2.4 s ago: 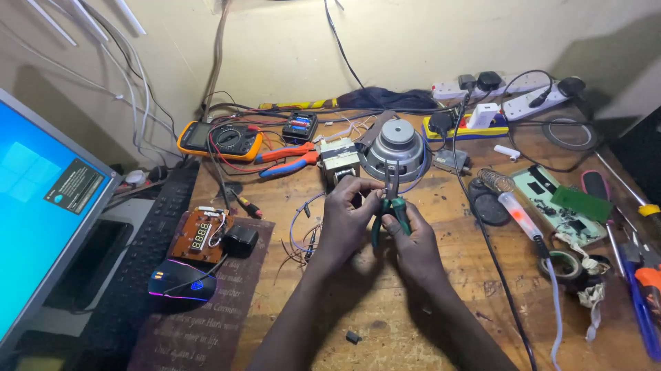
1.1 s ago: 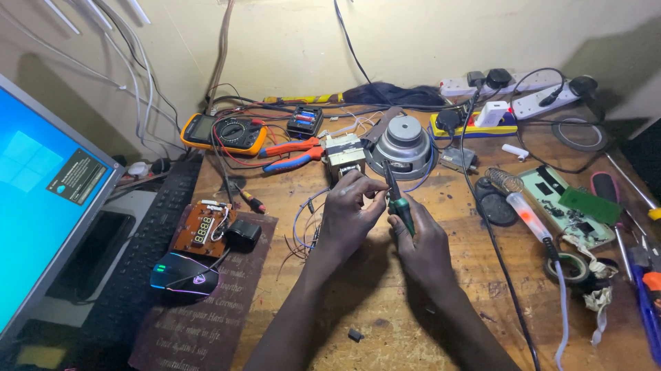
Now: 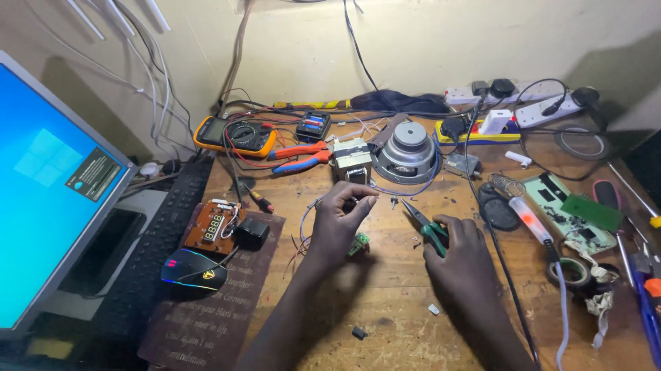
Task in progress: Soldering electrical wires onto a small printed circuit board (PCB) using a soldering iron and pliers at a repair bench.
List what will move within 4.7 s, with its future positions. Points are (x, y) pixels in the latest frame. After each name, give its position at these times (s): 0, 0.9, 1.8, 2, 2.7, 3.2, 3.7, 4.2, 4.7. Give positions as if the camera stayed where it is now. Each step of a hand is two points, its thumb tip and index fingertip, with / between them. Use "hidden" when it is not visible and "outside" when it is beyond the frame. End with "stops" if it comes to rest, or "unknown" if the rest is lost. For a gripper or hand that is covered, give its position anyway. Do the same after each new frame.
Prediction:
small green circuit board with wires: (358, 244) (374, 241) (380, 231) (377, 233) (383, 230) (380, 227) (386, 229) stops
thin brown wire: (293, 258) (286, 265) (295, 273) (292, 231) (299, 188) (349, 262) (346, 296) (348, 303) (347, 306)
left hand: (372, 199)/(378, 197) (361, 231)/(367, 227) (376, 246)/(375, 245) (356, 230)/(357, 231) (233, 139)/(224, 152) (381, 184)/(382, 180) (383, 230)/(380, 227) (381, 227)/(381, 224) (383, 232)/(380, 228)
right hand: (427, 247)/(434, 221) (372, 259)/(376, 218) (377, 248)/(383, 227) (375, 249)/(383, 226) (378, 239)/(383, 235) (376, 247)/(389, 218) (382, 248)/(397, 216) (381, 246)/(394, 219) (389, 244)/(404, 221)

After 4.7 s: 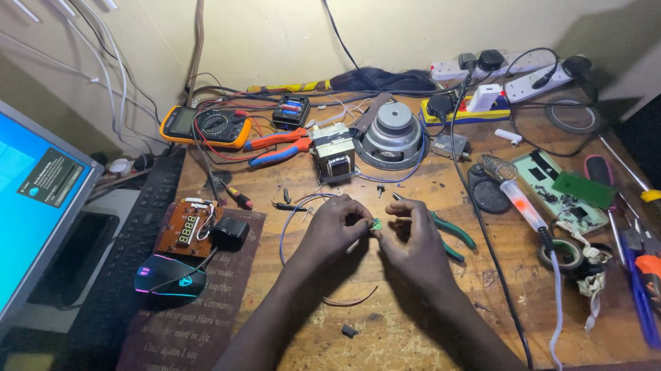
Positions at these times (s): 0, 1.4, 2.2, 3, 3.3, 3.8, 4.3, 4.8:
soldering iron with glowing translucent handle: (522, 203) (493, 264) (452, 270) (454, 271) stops
right hand: (377, 238)/(392, 212) (474, 254)/(481, 253) (435, 261)/(436, 254) (437, 260)/(438, 257) (437, 262)/(437, 257) (434, 263)/(437, 261) (435, 263)/(437, 265) (442, 264)/(440, 261)

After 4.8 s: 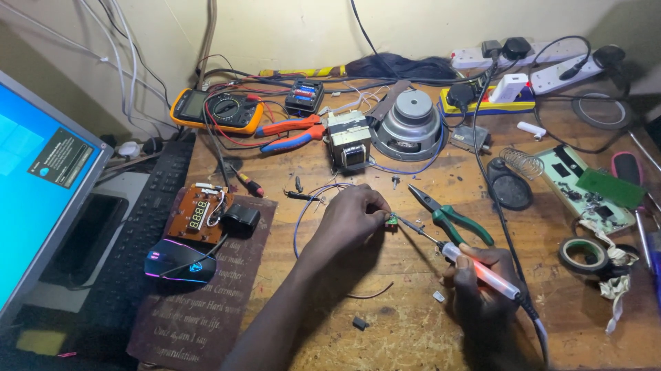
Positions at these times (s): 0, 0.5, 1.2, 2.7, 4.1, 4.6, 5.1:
soldering iron with glowing translucent handle: (479, 270) (480, 269) (476, 271) (474, 276) (469, 282) stops
right hand: (467, 259)/(463, 256) (468, 258)/(465, 253) (459, 261)/(461, 262) (456, 287)/(455, 256) (452, 295)/(447, 259) (449, 299)/(447, 260) (450, 294)/(449, 263)

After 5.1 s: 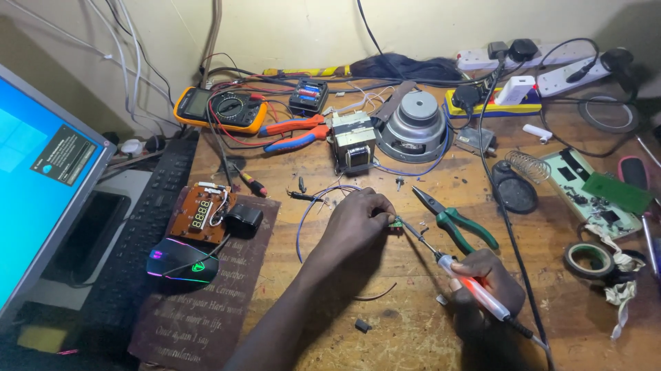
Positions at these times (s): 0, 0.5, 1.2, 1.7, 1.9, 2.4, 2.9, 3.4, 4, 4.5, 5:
right hand: (455, 296)/(454, 265) (466, 280)/(462, 271) (461, 306)/(462, 295) (467, 270)/(458, 270) (466, 274)/(458, 272) (469, 274)/(459, 274) (470, 273)/(461, 272) (460, 267)/(460, 269) (468, 271)/(461, 273) (462, 278)/(457, 269) (457, 289)/(454, 271)

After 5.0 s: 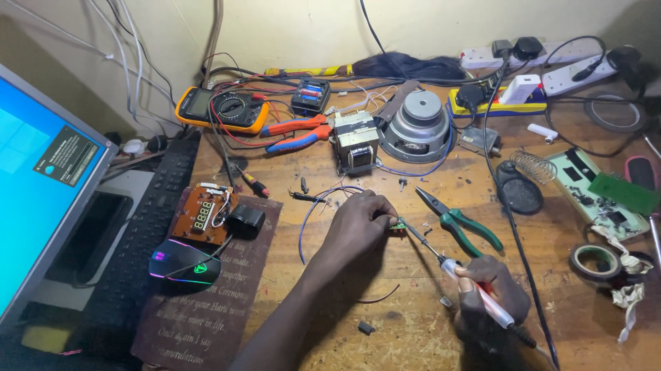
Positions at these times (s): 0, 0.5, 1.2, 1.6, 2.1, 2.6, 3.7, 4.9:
small green circuit board with wires: (397, 224) (398, 224) (398, 225) (398, 225) (397, 226) (398, 226) (397, 230) (414, 205)
soldering iron with glowing translucent handle: (476, 291) (482, 289) (486, 283) (481, 286) (479, 288) (478, 288) (495, 273) (501, 270)
left hand: (391, 217)/(392, 220) (391, 218)/(393, 221) (391, 217)/(394, 220) (392, 218)/(394, 219) (391, 218)/(393, 221) (393, 218)/(396, 221) (403, 240)/(397, 220) (408, 207)/(417, 202)
right hand: (461, 291)/(458, 272) (472, 275)/(467, 275) (476, 270)/(469, 271) (469, 269)/(463, 271) (463, 287)/(458, 266) (472, 275)/(460, 274) (486, 266)/(481, 258) (493, 262)/(489, 252)

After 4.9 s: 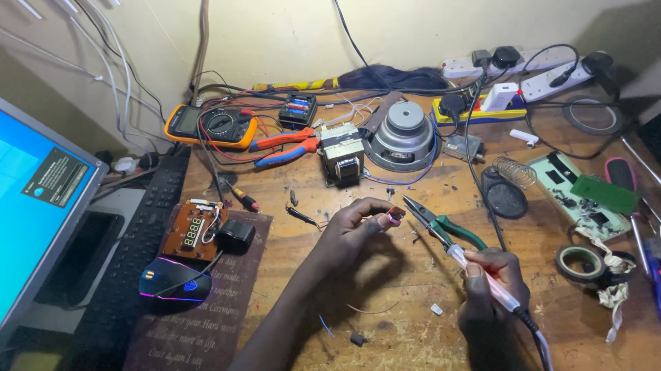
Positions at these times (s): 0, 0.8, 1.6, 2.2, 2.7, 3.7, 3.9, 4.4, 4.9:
small green circuit board with wires: (395, 215) (396, 221) (378, 221) (381, 220) (384, 220) (384, 221) (379, 223) stops
soldering iron with glowing translucent handle: (482, 276) (482, 275) (481, 274) (483, 274) (483, 274) (485, 271) (484, 270) (500, 263) (497, 261)
left hand: (388, 218)/(398, 213) (394, 227)/(396, 213) (389, 234)/(381, 215) (392, 232)/(380, 212) (392, 233)/(382, 209) (389, 229)/(381, 209) (379, 235)/(379, 215) (355, 205)/(355, 190) (321, 255)/(329, 256)
right hand: (474, 269)/(470, 259) (474, 268)/(469, 259) (473, 266)/(468, 258) (474, 268)/(468, 258) (476, 266)/(468, 255) (479, 265)/(471, 254) (479, 265)/(469, 252) (493, 254)/(490, 245) (484, 260)/(487, 239)

